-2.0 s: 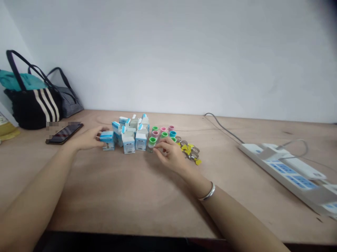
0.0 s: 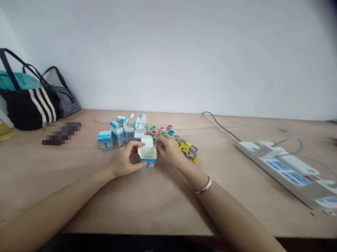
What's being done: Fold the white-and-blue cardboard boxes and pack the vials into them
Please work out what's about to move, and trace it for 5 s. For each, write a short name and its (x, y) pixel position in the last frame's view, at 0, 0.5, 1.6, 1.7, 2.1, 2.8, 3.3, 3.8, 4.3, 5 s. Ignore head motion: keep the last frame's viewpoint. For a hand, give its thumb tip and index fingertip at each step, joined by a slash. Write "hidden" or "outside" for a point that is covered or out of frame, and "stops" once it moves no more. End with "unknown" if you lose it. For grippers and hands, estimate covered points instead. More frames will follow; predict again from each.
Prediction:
green-capped vial: (154, 142) (157, 135) (147, 151) (148, 152) (149, 153) (150, 153) (148, 152) (148, 152) (149, 152) hidden
metal hose clamp with yellow key: hidden hidden hidden hidden (179, 145) (161, 138) (152, 148) (153, 154) (154, 155) hidden
left hand: (145, 163)/(141, 147) (146, 162)/(141, 147) (146, 163)/(141, 149) (147, 163)/(141, 149) (146, 163)/(141, 148) (147, 162)/(147, 152) (147, 161)/(145, 153) (147, 162)/(144, 154) (146, 163)/(143, 147) (145, 159)/(142, 150)
right hand: (157, 143)/(155, 144) (164, 137)/(165, 137) (148, 153)/(149, 155) (149, 151)/(148, 153) (178, 147)/(181, 150) (163, 143)/(167, 146) (156, 149)/(156, 151) (154, 146)/(151, 145) (155, 146)/(156, 141) (150, 152)/(152, 151)

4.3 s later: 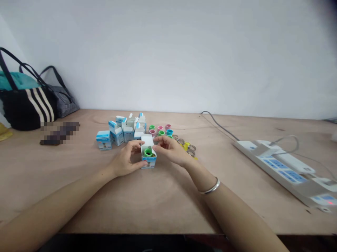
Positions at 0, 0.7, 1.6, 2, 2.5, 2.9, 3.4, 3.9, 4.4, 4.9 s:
white-and-blue cardboard box: (149, 158) (147, 158) (113, 147) (101, 144) stops
white-and-blue cardboard box: (117, 134) (117, 134) (117, 134) (117, 134) (118, 134) (118, 135) (147, 157) (145, 158) (147, 156) (148, 159)
green-capped vial: (169, 140) (169, 140) (169, 140) (169, 140) (169, 140) (169, 140) (169, 140) (170, 139) (170, 130) (148, 150)
right hand: (154, 146)/(155, 141) (149, 152)/(151, 151) (149, 159)/(149, 155) (149, 161)/(149, 157) (149, 163)/(148, 158) (149, 164)/(148, 158) (155, 154)/(149, 135) (162, 138)/(165, 139) (166, 132)/(169, 127) (147, 153)/(149, 146)

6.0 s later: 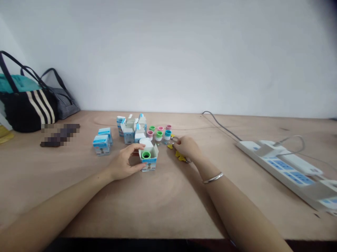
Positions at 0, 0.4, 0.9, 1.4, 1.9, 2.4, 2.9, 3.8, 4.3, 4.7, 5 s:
white-and-blue cardboard box: (149, 160) (150, 160) (149, 161) (148, 160) (149, 160) (148, 159) (129, 154) (98, 147) stops
white-and-blue cardboard box: (140, 134) (140, 134) (140, 134) (140, 134) (140, 134) (140, 134) (140, 134) (141, 140) (143, 155) (145, 159) (146, 159)
metal hose clamp with yellow key: (175, 142) (162, 137) (154, 154) hidden hidden hidden hidden hidden hidden hidden hidden
right hand: (174, 144)/(177, 148) (166, 134)/(166, 140) (156, 143)/(161, 148) (151, 151)/(150, 143) (149, 155)/(151, 152) (147, 163)/(149, 160) (149, 158)/(150, 156) (149, 163)/(151, 164) (150, 151)/(153, 145) (156, 148)/(155, 140) (157, 152)/(156, 143)

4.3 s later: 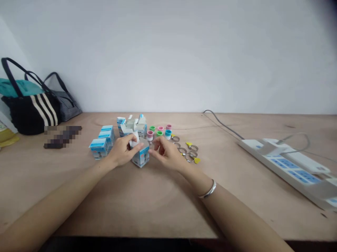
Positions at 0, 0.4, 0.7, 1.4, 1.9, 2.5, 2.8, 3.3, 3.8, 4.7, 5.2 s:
white-and-blue cardboard box: (141, 155) (143, 159) (144, 159) stops
blue-capped vial: (168, 134) (168, 134) (168, 134) (173, 131) (149, 146) (147, 154) (147, 154) (148, 154) (147, 154) (147, 155) hidden
metal hose clamp with yellow key: (182, 150) (182, 150) (182, 150) hidden hidden hidden (181, 149) (174, 144) (152, 150) hidden hidden
left hand: (142, 144)/(136, 144) (136, 151)/(144, 144) (135, 154)/(142, 145) (145, 164)/(141, 146) (145, 163)/(141, 148) (145, 164)/(140, 149) (145, 164)/(140, 149) (145, 164)/(147, 154) (145, 164)/(145, 156) (145, 165)/(140, 143) (145, 165)/(143, 150)
right hand: (150, 151)/(152, 146) (155, 148)/(155, 141) (156, 152)/(156, 143) (173, 131)/(174, 131) (152, 149)/(155, 147) (166, 139)/(166, 143) (180, 153)/(182, 152) (173, 143)/(175, 148) (155, 145)/(159, 153) (152, 151)/(150, 142) (150, 153)/(151, 150)

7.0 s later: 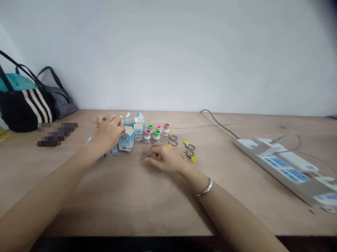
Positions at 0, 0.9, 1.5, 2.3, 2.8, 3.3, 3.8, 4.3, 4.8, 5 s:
white-and-blue cardboard box: (126, 141) (145, 155) (147, 161) stops
green-capped vial: (157, 135) (156, 136) (150, 141) (147, 155) stops
metal hose clamp with yellow key: (185, 157) hidden hidden hidden (176, 154) (160, 136) (151, 150) (151, 157) hidden hidden
left hand: (123, 131)/(122, 135) (146, 159)/(137, 148) (144, 164)/(142, 145) (145, 164)/(143, 147) (145, 165)/(144, 147) (145, 164)/(144, 153) (145, 164)/(144, 156) (145, 164)/(143, 156) (144, 164)/(143, 155) (143, 164)/(141, 154)
right hand: (147, 160)/(149, 159) (159, 141)/(157, 132) (156, 143)/(160, 142) (159, 140)/(158, 142) (176, 153)/(175, 151) (161, 136)/(157, 126) (154, 150)/(149, 146) (153, 152)/(150, 151) (151, 151)/(148, 138) (149, 154)/(147, 147)

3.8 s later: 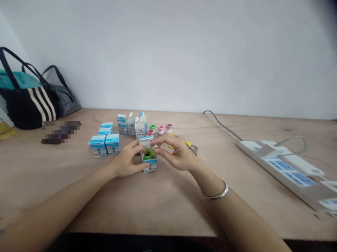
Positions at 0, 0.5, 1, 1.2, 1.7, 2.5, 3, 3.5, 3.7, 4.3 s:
white-and-blue cardboard box: (150, 162) (150, 162) (149, 161) (149, 161) (148, 161) (127, 131) (124, 127) (119, 133) stops
white-and-blue cardboard box: (123, 125) (123, 125) (123, 125) (123, 125) (123, 125) (123, 125) (123, 125) (123, 125) (123, 123) (153, 153)
metal hose clamp with yellow key: (154, 149) (153, 157) hidden hidden hidden hidden hidden hidden hidden hidden
left hand: (147, 163)/(146, 156) (147, 163)/(145, 156) (146, 164)/(145, 154) (145, 163)/(144, 154) (145, 162)/(142, 150) (124, 132)/(124, 125) (122, 127)/(121, 122) (124, 120)/(119, 112) (121, 119)/(120, 117) (134, 140)/(140, 140)
right hand: (157, 149)/(152, 146) (156, 151)/(153, 150) (154, 151)/(151, 138) (152, 154)/(150, 147) (149, 160)/(151, 159) (150, 158)/(151, 154) (150, 161)/(151, 156) (149, 163)/(150, 158) (149, 163)/(150, 158) (150, 157)/(149, 136)

